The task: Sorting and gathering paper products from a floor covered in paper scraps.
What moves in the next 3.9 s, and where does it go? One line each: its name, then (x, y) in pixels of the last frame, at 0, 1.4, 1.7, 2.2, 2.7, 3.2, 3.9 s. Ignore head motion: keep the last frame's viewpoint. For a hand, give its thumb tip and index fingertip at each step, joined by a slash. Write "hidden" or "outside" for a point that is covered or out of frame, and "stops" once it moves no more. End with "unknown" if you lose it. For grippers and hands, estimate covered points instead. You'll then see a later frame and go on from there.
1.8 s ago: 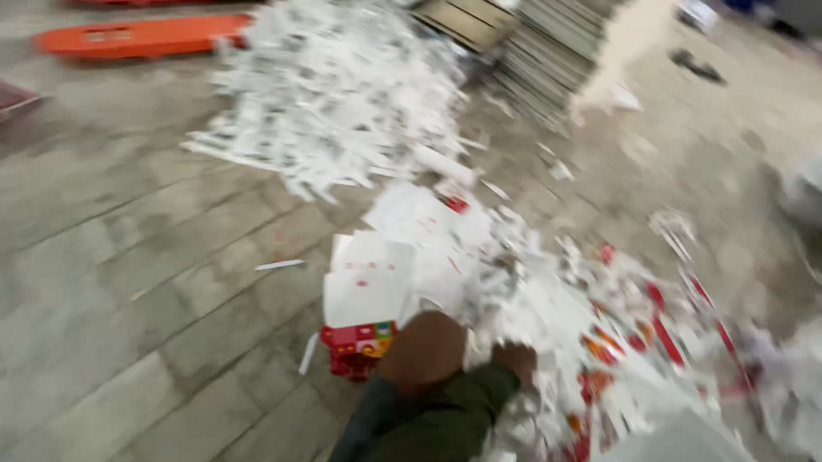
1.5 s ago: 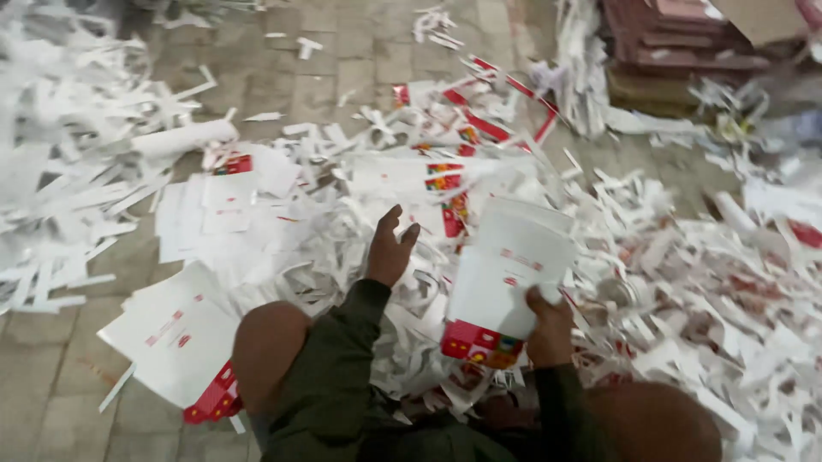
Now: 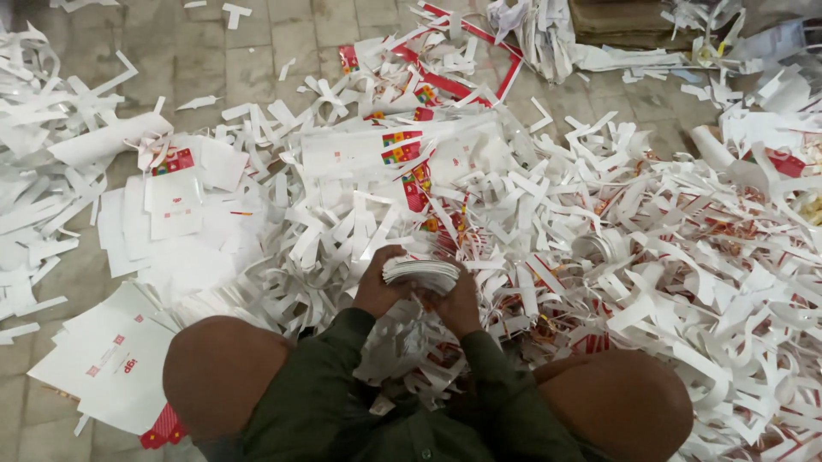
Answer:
squared stack of printed white and red cards: (420, 272) (431, 285) (434, 276) (381, 305) (425, 193) outside (126, 397)
left hand: (414, 285)/(403, 254) (424, 286)/(409, 259) (421, 283)/(412, 258) (400, 274)/(386, 250) (83, 365)/(13, 382) (140, 360)/(76, 362) (105, 377)/(64, 368)
right hand: (424, 287)/(444, 258) (437, 285)/(445, 277) unknown

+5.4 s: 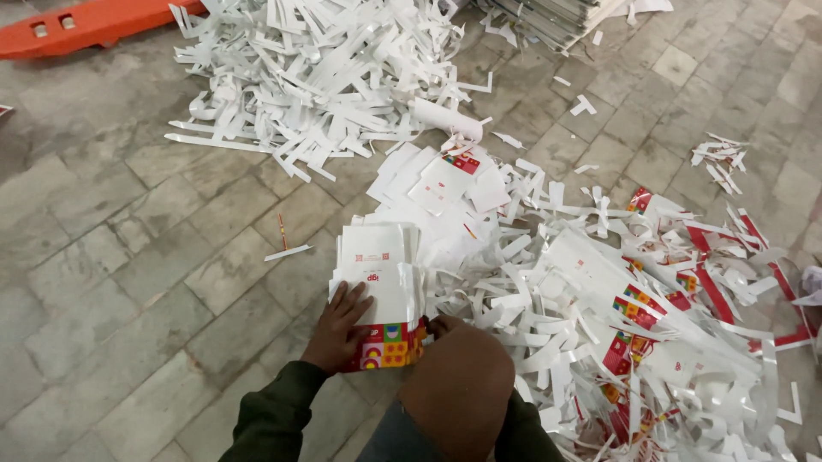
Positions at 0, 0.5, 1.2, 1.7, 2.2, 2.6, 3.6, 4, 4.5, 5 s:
squared stack of printed white and red cards: (378, 295) (377, 300) (356, 270) stops
long dark metal file: hidden (430, 318) (453, 309) (526, 284) (367, 290) (352, 285) stops
fanned bundle of printed cards with trim strips: hidden hidden hidden hidden hidden hidden hidden hidden (683, 363) (659, 399)
left hand: (367, 332)/(371, 302) (375, 330)/(376, 298) (426, 325)/(421, 317) (437, 331)/(433, 314) (325, 279)/(299, 262) (339, 302)/(297, 268) (474, 304)/(473, 294) (649, 303)/(656, 299) (658, 292)/(673, 286) (652, 310)/(661, 303)
right hand: (434, 332)/(431, 323) (436, 328)/(431, 314) (475, 313)/(470, 307) (566, 338)/(561, 331) (434, 297)/(429, 290) (425, 266)/(424, 269) outside (577, 412)/(582, 404) (574, 380)/(605, 369) (561, 413)/(577, 402)

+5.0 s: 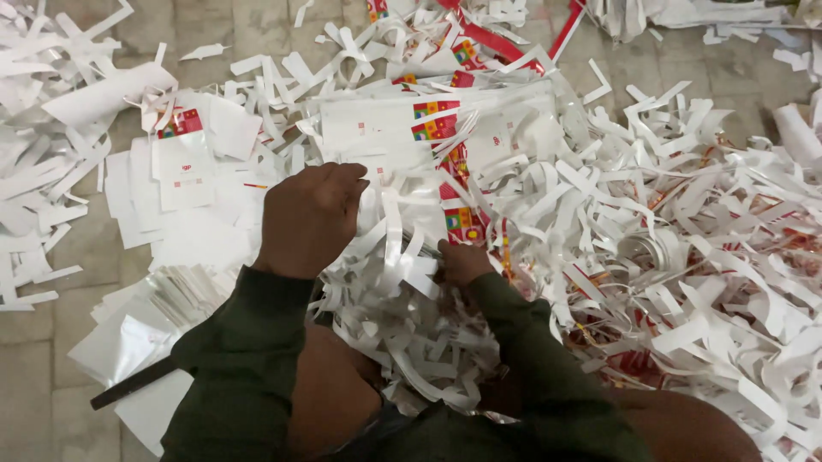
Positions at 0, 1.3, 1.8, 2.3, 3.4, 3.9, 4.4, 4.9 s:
fanned bundle of printed cards with trim strips: (405, 276) (522, 393) (519, 380) (459, 343) (482, 325) outside (546, 360) (550, 375)
left hand: (358, 185)/(358, 173) (439, 290)/(439, 276) (435, 301)/(432, 298) (400, 264)/(392, 254) (397, 269)/(394, 261) (403, 278)/(405, 255) (436, 256)/(425, 244) (422, 258)/(413, 246)
right hand: (437, 273)/(443, 253) (485, 308)/(516, 277) (477, 302)/(498, 286) (490, 384)/(488, 375) (439, 298)/(455, 292) (517, 360)/(512, 323) (509, 283)/(532, 245) (481, 323)/(472, 305)

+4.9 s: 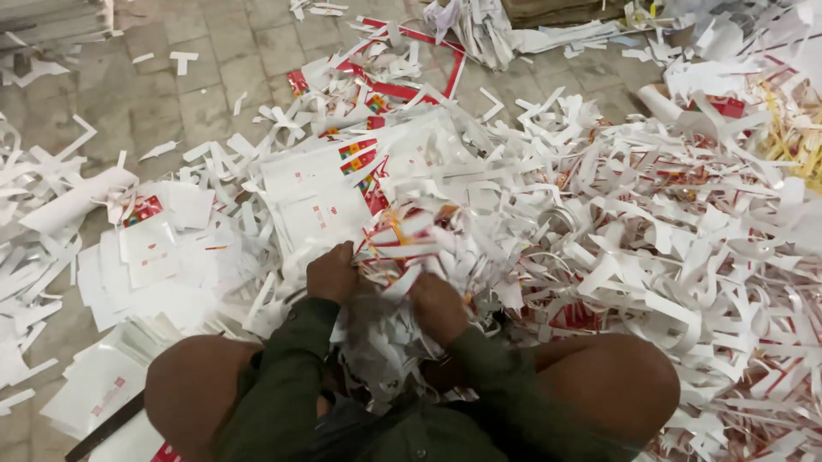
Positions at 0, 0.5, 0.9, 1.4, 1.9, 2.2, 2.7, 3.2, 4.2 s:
fanned bundle of printed cards with trim strips: (396, 263) (391, 258) (376, 269) (362, 269) (404, 273) (295, 232) (334, 242) (335, 255) (322, 244)
left hand: (360, 263)/(350, 255) (355, 264)/(340, 259) (351, 271)/(337, 262) (328, 278)/(325, 261) (358, 273)/(357, 258) (288, 273)/(286, 251) (282, 240)/(270, 222) (304, 260)/(299, 243) (286, 253)/(281, 237)
right hand: (416, 300)/(402, 285) (434, 339)/(430, 294) (410, 281)/(419, 250) (427, 288)/(438, 271) (450, 267)/(459, 259) (505, 282)/(500, 263) (499, 288)/(495, 275) (438, 270)/(473, 223) (385, 284)/(395, 244)

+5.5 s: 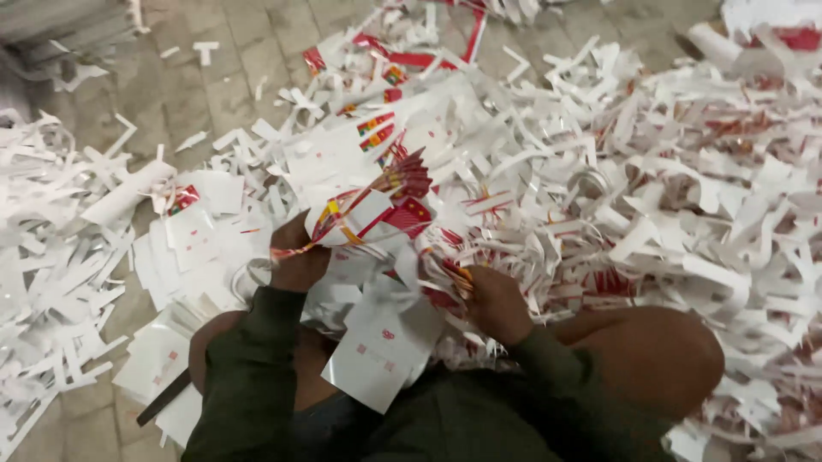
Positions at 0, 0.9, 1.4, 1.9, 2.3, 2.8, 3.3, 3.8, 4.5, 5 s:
fanned bundle of printed cards with trim strips: (366, 231) (428, 273) (258, 196) (109, 196) (130, 181) (281, 195) (368, 230) (378, 227) (433, 240) (446, 248)
left hand: (326, 237)/(323, 222) (400, 274)/(398, 260) (238, 213)/(221, 199) (121, 228)/(94, 239) (166, 199)/(138, 196) (270, 218)/(256, 202) (355, 245)/(355, 236) (365, 249)/(366, 240) (410, 262)/(404, 253) (412, 272)/(400, 278)
right hand: (462, 298)/(466, 282) (456, 273)/(466, 267) (605, 347)/(600, 327) (592, 325)/(595, 306) (492, 281)/(493, 273) (480, 248)/(502, 210) (424, 270)/(431, 231) (439, 241)/(458, 225) (502, 226)/(509, 229) (615, 176)/(622, 189)

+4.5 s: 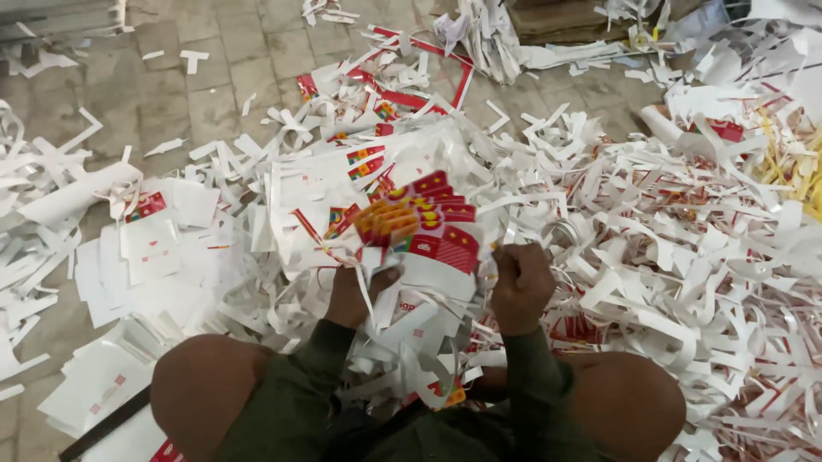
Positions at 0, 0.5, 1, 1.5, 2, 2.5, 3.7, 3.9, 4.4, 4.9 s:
fanned bundle of printed cards with trim strips: (421, 257) (430, 266) (406, 263) (417, 279) (465, 273) (462, 256) (497, 269) (520, 268) (546, 256) (475, 295)
single white card with red patterned end: (337, 231) (337, 231) (337, 231) (337, 231) (337, 231) (337, 231) (337, 231) (337, 231) (357, 250) (373, 243)
left hand: (396, 276)/(390, 266) (394, 287)/(380, 290) (383, 263)/(379, 257) (388, 260)/(384, 277) (337, 252)/(327, 253) (436, 293)/(381, 239) (431, 294)/(417, 295) (385, 271)/(382, 280) (360, 269)/(354, 269) (372, 261)/(360, 257)
right hand: (496, 250)/(503, 254) (607, 216)/(612, 229) (428, 296)/(440, 264) (437, 314)/(448, 299) (490, 311)/(499, 293) (492, 298)/(506, 277) (528, 287)/(529, 271) (521, 287)/(520, 275) (569, 286)/(561, 272) (510, 289)/(504, 274)

